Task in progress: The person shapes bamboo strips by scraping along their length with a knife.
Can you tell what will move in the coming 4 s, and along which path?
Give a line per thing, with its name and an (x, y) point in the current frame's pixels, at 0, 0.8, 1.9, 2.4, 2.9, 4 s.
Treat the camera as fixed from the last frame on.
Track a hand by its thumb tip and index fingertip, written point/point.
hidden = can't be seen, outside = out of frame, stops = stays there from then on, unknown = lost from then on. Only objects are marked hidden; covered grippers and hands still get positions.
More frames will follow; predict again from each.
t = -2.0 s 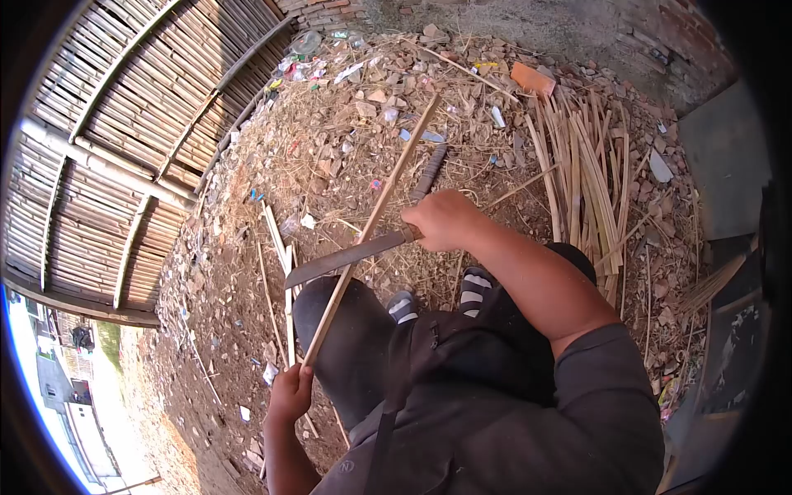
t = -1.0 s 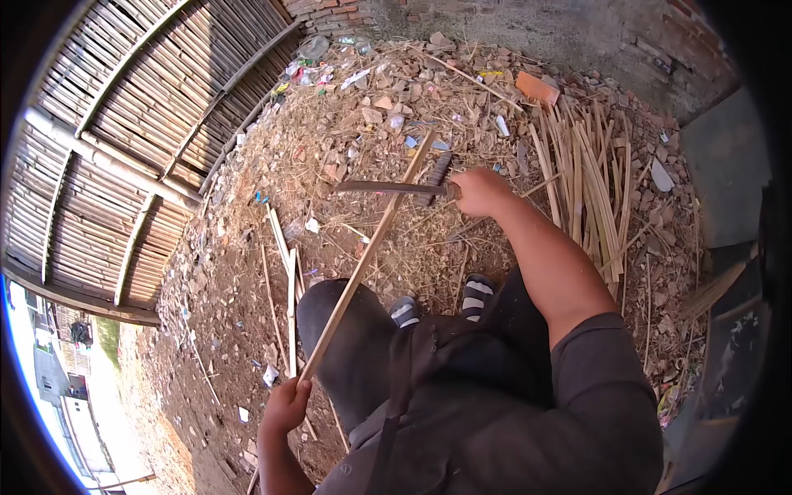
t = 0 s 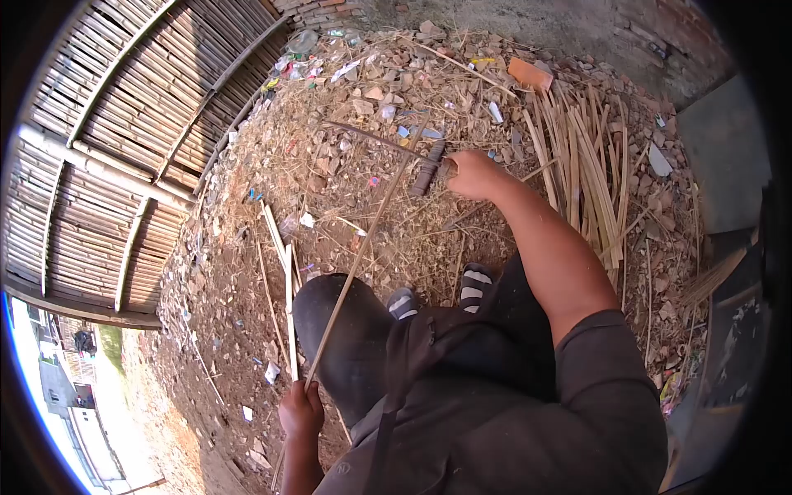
machete with dark blade: (398, 148) (394, 155) (392, 167) (375, 178) (349, 232) (364, 188)
right hand: (451, 186)/(447, 180) (450, 189)/(445, 177) (436, 199)/(431, 193) (432, 206)/(427, 197) (414, 232)/(409, 221) (433, 206)/(428, 195)

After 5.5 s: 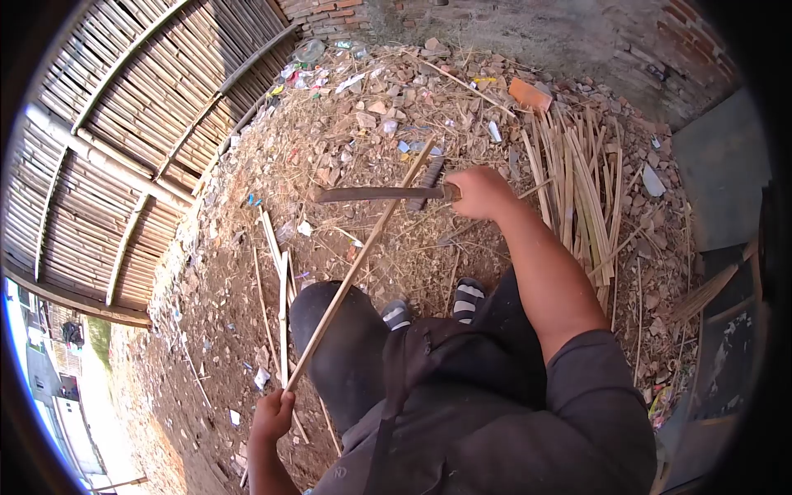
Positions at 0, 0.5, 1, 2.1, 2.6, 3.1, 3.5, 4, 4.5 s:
long bamboo strip: (343, 290) (333, 288) (349, 280) (348, 285) (346, 286) (348, 281) (350, 274) stops
machete with dark blade: (396, 193) (412, 144) (384, 212) (384, 206) (403, 175) (373, 207) (380, 197) (360, 229) (362, 243)
left hand: (291, 392)/(287, 403) (292, 399)/(296, 414) (306, 382)/(304, 389) (314, 371)/(303, 376) (307, 374)/(296, 380) (306, 367)/(300, 378) (307, 364)/(302, 376) (307, 370)/(304, 382) (309, 376)/(305, 390)
right hand: (462, 200)/(458, 190) (452, 186)/(454, 173) (441, 223)/(434, 213) (440, 227)/(436, 219) (455, 200)/(453, 191) (433, 223)/(428, 213) (439, 220)/(433, 211) (430, 230)/(424, 220) (429, 240)/(425, 228)

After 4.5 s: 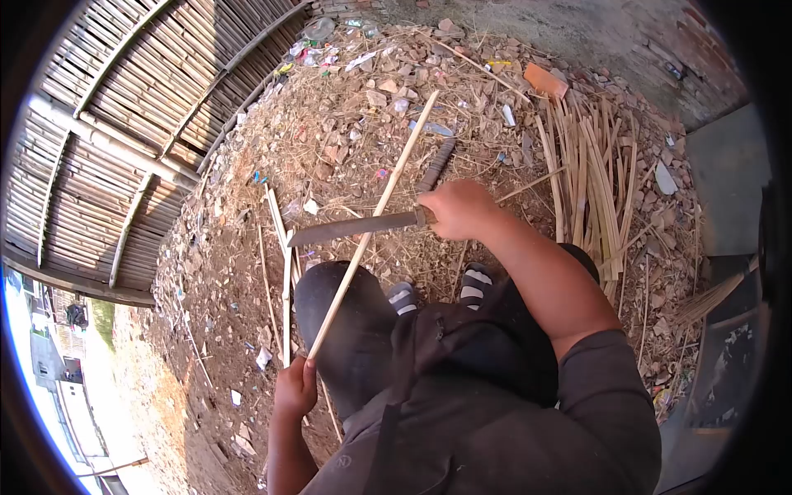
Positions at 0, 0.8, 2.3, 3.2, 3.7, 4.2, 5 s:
machete with dark blade: (370, 224) (386, 186) (390, 187) (378, 187) (374, 231) (406, 162) (392, 180)
left hand: (312, 361)/(307, 375) (308, 358)/(303, 373) (313, 355)/(302, 366) (313, 354)/(302, 367) (312, 356)/(303, 368) (312, 371)/(303, 383) (303, 380)/(296, 389)
right hand: (440, 223)/(437, 211) (445, 210)/(440, 197) (448, 207)/(442, 199) (444, 210)/(440, 199) (440, 213)/(434, 202) (457, 196)/(454, 188) (457, 196)/(452, 185)

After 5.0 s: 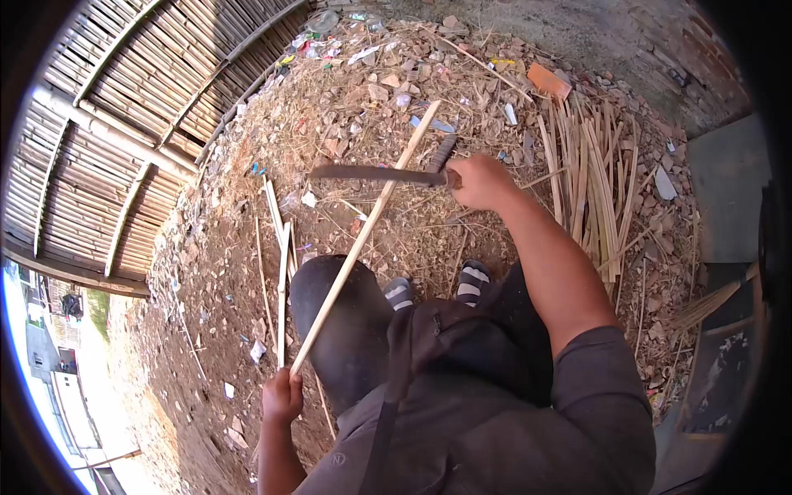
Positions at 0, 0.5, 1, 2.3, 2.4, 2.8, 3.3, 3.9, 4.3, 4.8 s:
machete with dark blade: (394, 174) (436, 123) (400, 165) (396, 169) (375, 209) (383, 199) (440, 134) (377, 196) (379, 190) (438, 146)
right hand: (459, 192)/(454, 181) (478, 168)/(478, 158) (463, 184)/(460, 172) (450, 197)/(454, 183) (448, 210)/(443, 195) (452, 205)/(444, 188) (474, 179)/(474, 170) (448, 213)/(448, 199) (453, 208)/(448, 194) (467, 191)/(466, 184)

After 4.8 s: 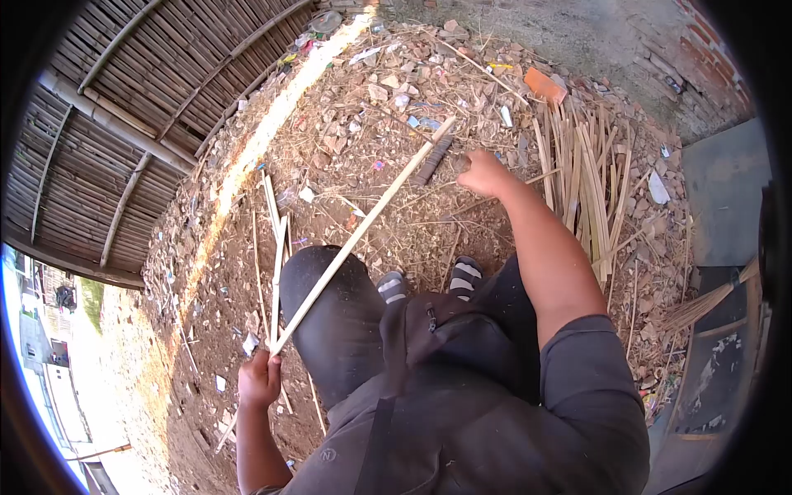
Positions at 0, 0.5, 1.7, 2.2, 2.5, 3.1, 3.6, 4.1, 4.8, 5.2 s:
long bamboo strip: (343, 254) (328, 252) (339, 253) (341, 250) (344, 256) (344, 254) (348, 256) (356, 257) (354, 252) (359, 227)
machete with dark blade: (433, 141) (428, 128) (440, 110) (404, 146) (453, 127) (412, 145) (423, 143) (464, 85) (391, 153) (366, 211)
left hand: (275, 357)/(268, 369) (264, 359)/(260, 371) (275, 361)/(268, 371) (276, 352)/(267, 362) (268, 358)/(261, 371) (276, 359)/(276, 378) (274, 357)/(275, 379) (280, 360)/(277, 377) (296, 382)/(283, 384) (305, 350)/(296, 364)
right hand: (461, 184)/(460, 178) (474, 171)/(474, 163) (476, 156)/(475, 142) (460, 177)/(463, 166) (475, 163)/(479, 152) (462, 177)/(462, 163) (472, 176)/(472, 166) (461, 143)/(469, 146) (434, 193)/(442, 172) (426, 221)/(424, 205)

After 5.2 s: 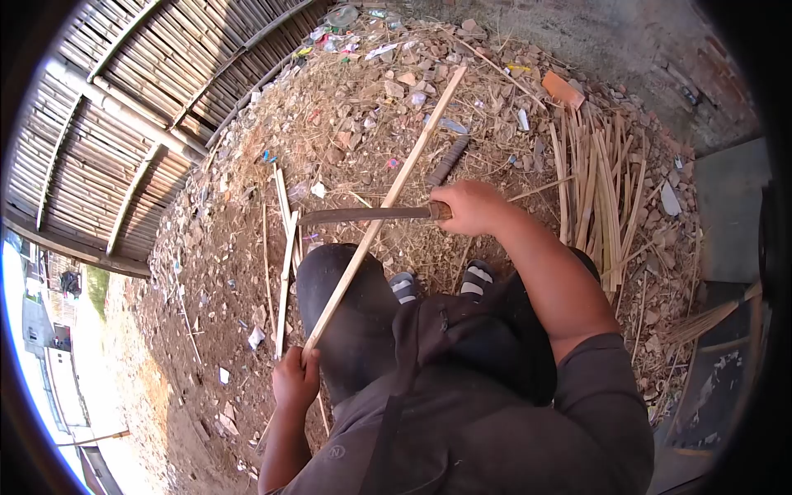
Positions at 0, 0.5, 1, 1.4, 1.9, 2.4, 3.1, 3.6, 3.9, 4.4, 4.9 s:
machete with dark blade: (382, 213) (377, 201) (387, 188) (389, 179) (385, 185) (375, 204) (428, 134) (432, 133) (412, 150) (401, 163) (355, 242)
left hand: (315, 351)/(304, 364) (318, 338)/(309, 349) (315, 334)/(307, 345) (315, 334)/(305, 346) (315, 335)/(304, 346) (315, 335)/(304, 345) (313, 335)/(305, 346) (312, 335)/(304, 346) (316, 356)/(295, 350) (314, 370)/(300, 384) (321, 355)/(309, 369)
right hand: (444, 225)/(442, 209) (438, 215)/(436, 205) (443, 203)/(442, 193) (446, 205)/(445, 193) (442, 209)/(439, 195) (440, 212)/(435, 200) (465, 173)/(469, 167) (465, 176)/(466, 167) (463, 183)/(468, 174) (457, 202)/(461, 185) (425, 241)/(417, 228)

